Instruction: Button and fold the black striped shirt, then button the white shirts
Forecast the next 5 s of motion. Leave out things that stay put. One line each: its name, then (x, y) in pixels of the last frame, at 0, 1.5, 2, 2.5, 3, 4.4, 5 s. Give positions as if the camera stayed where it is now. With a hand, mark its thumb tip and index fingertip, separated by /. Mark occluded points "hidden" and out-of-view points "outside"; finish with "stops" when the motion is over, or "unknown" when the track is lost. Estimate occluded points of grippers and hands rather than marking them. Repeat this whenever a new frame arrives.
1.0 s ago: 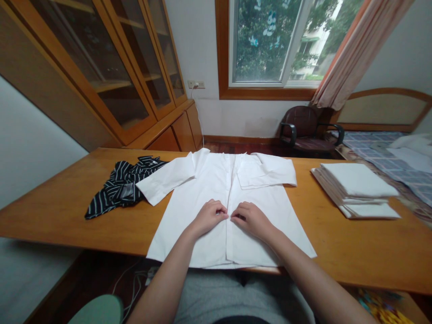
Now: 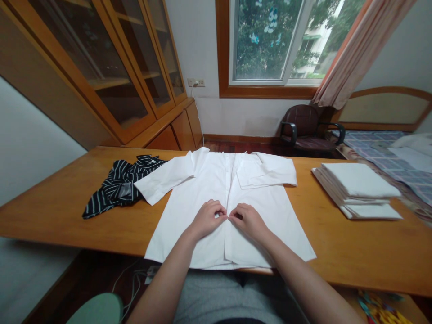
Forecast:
right hand: (230, 218)/(231, 220) (231, 217)/(231, 219) (231, 217)/(231, 220) (232, 218)/(231, 220) (232, 218)/(230, 221) (236, 214)/(226, 209) (237, 214)/(231, 214)

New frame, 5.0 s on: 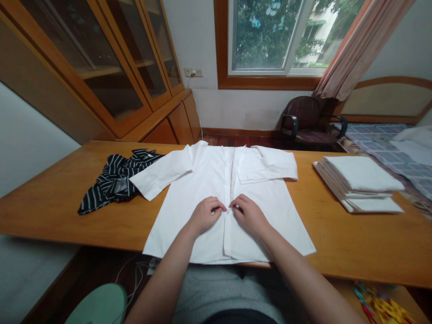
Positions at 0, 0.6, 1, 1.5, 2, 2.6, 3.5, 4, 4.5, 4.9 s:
left hand: (219, 210)/(226, 212) (219, 210)/(226, 212) (219, 210)/(226, 212) (220, 211)/(228, 212) (219, 212)/(226, 215) (225, 212)/(231, 212) (218, 208)/(220, 206) (223, 208)/(225, 207) (225, 212)/(230, 206) (228, 211)/(229, 214)
right hand: (236, 209)/(230, 209) (238, 209)/(232, 210) (239, 210)/(234, 210) (242, 208)/(237, 208) (253, 201)/(249, 200) (251, 193)/(251, 187) (237, 204)/(232, 203) (238, 205)/(230, 202) stops

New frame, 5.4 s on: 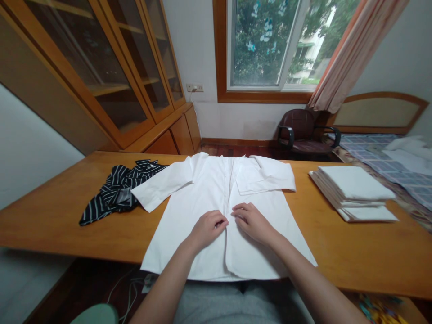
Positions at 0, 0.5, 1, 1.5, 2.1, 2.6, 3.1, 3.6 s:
white button-up shirt: (225, 205) (221, 215) (223, 215) (225, 217) (224, 216) (224, 214) (222, 212) (230, 210)
left hand: (227, 223)/(227, 227) (222, 237)/(223, 244) (224, 233)/(225, 240) (226, 204)/(227, 197) (222, 192)/(222, 188) (222, 193)/(221, 193) (218, 191)/(220, 189) (219, 167)/(217, 170)
right hand: (238, 219)/(231, 217) (241, 206)/(240, 190) (250, 200)/(245, 196) (258, 191)/(255, 195) (252, 196)/(251, 199) (258, 193)/(257, 198) (294, 183)/(290, 187) (264, 194)/(266, 175)

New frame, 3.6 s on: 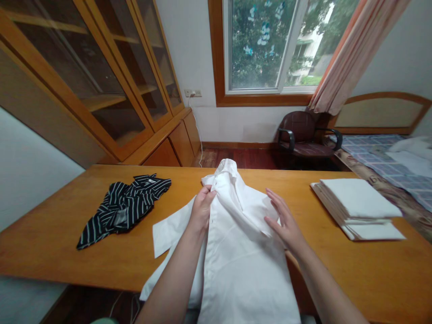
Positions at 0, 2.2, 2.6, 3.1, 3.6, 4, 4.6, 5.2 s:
white button-up shirt: (229, 241) (209, 228) (167, 215) (121, 200) (132, 190) (134, 198) stops
folded white shirt: (358, 198) (358, 198) (358, 198) (358, 198) (358, 198) (358, 198) (357, 196) (277, 194)
right hand: (264, 216)/(266, 194) (212, 237)/(202, 225) (239, 227)/(233, 224) (244, 230)/(238, 231) (257, 224)/(250, 222) (330, 199)/(341, 189) (347, 204)/(349, 201) (290, 210)/(284, 201)

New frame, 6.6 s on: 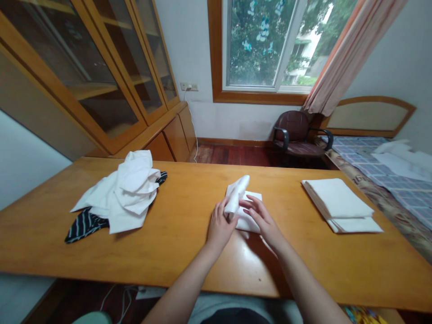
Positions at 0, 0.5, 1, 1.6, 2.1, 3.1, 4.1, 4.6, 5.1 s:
folded white shirt: (242, 203) (227, 204) (232, 204) (233, 204) (233, 204) (230, 214) (230, 224) (229, 214) (230, 214)
left hand: (235, 215)/(227, 198) (198, 206)/(180, 196) (214, 215)/(217, 203) (174, 210)/(170, 201) (205, 212)/(205, 201) (174, 200)/(171, 191) (180, 216)/(186, 213) (176, 184)/(168, 173) (202, 209)/(203, 201)
right hand: (251, 210)/(247, 198) (246, 225)/(239, 222) (253, 224)/(246, 222) (272, 218)/(267, 216) (273, 218)/(271, 213) (289, 205)/(288, 201) (274, 217)/(267, 213) (277, 185)/(277, 177) (258, 209)/(257, 204)

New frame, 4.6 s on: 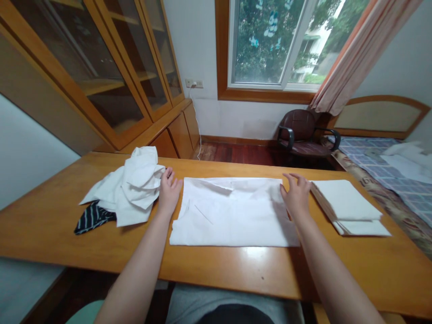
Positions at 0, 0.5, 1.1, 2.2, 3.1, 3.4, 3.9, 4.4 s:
folded white shirt: (234, 212) (234, 212) (237, 208) (225, 229) (221, 223) (219, 222) stops
left hand: (180, 180)/(172, 170) (205, 206)/(206, 198) (227, 234)/(230, 232) (212, 215)/(214, 203) (218, 212)/(223, 203) (220, 217)/(225, 206) (218, 216)/(225, 208) (219, 224)/(226, 212)
right hand: (282, 184)/(282, 177) (261, 208)/(260, 203) (269, 203)/(272, 203) (237, 224)/(233, 227) (246, 209)/(244, 207) (248, 202)/(248, 196) (252, 227)/(248, 236) (249, 219)/(244, 212)

